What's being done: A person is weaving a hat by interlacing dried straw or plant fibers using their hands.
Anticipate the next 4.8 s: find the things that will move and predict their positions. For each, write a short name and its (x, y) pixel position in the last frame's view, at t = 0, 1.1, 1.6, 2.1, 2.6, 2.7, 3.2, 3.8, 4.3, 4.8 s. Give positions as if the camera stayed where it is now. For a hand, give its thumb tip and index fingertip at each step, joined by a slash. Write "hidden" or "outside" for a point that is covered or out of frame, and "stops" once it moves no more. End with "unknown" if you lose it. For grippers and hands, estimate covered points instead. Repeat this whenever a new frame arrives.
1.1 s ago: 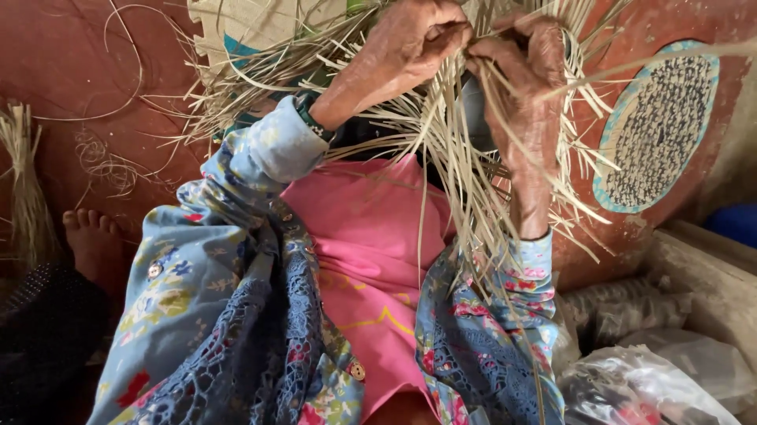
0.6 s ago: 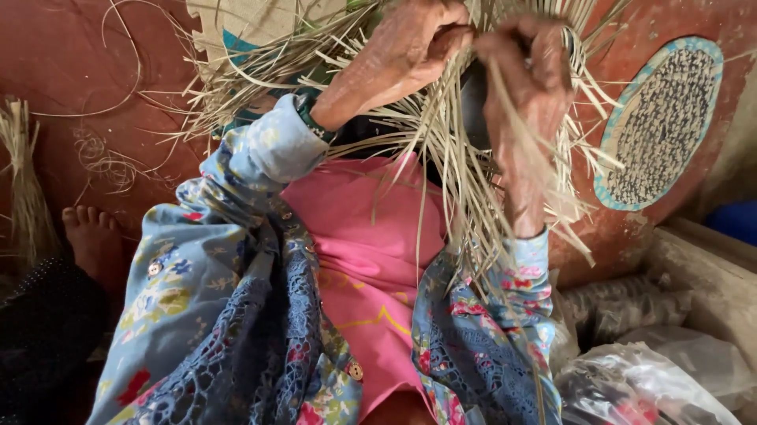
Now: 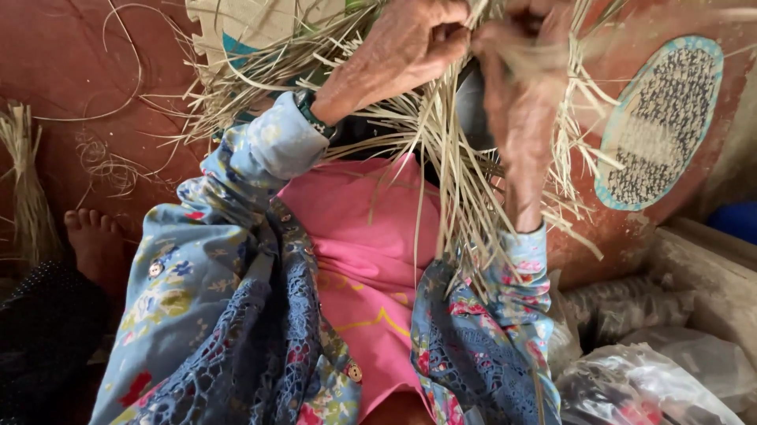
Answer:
partly woven straw hat with loose fibers: (487, 66) (487, 61) (490, 60) (497, 63) (499, 62) stops
left hand: (462, 38)/(459, 43) (469, 33)/(445, 36) (459, 43)/(472, 53) (472, 38)/(463, 41) (485, 28)/(469, 34) (486, 30)/(470, 24) (481, 42)/(469, 20) (458, 14)/(475, 22) (480, 55)/(494, 23) (475, 36)/(471, 36)
right hand: (475, 32)/(474, 32) (486, 13)/(493, 12) (479, 43)/(482, 38) (506, 7)/(505, 2) (494, 14)/(506, 5) (489, 19)/outside (506, 16)/(516, 3) (512, 59)/(519, 39) outside outside/(539, 38)

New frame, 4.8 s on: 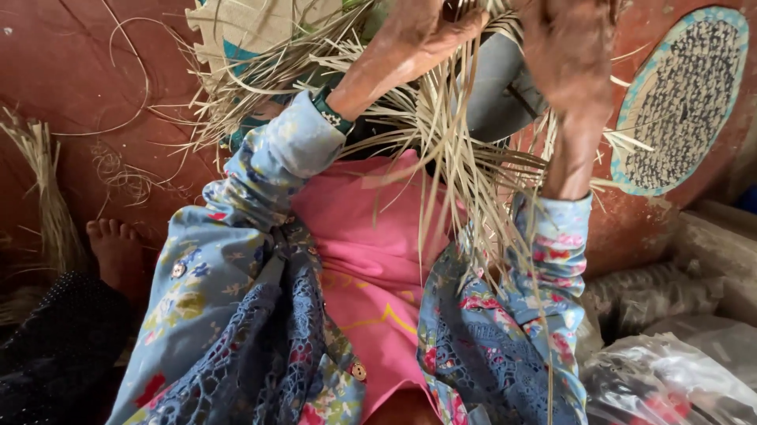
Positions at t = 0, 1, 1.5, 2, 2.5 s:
partly woven straw hat with loose fibers: (499, 52) (497, 52) (500, 53) (491, 54) (480, 50)
right hand: outside/(534, 24) (483, 17)/(490, 18) (459, 188)/(463, 172) (578, 329)/(582, 324) (485, 47)/(487, 41)

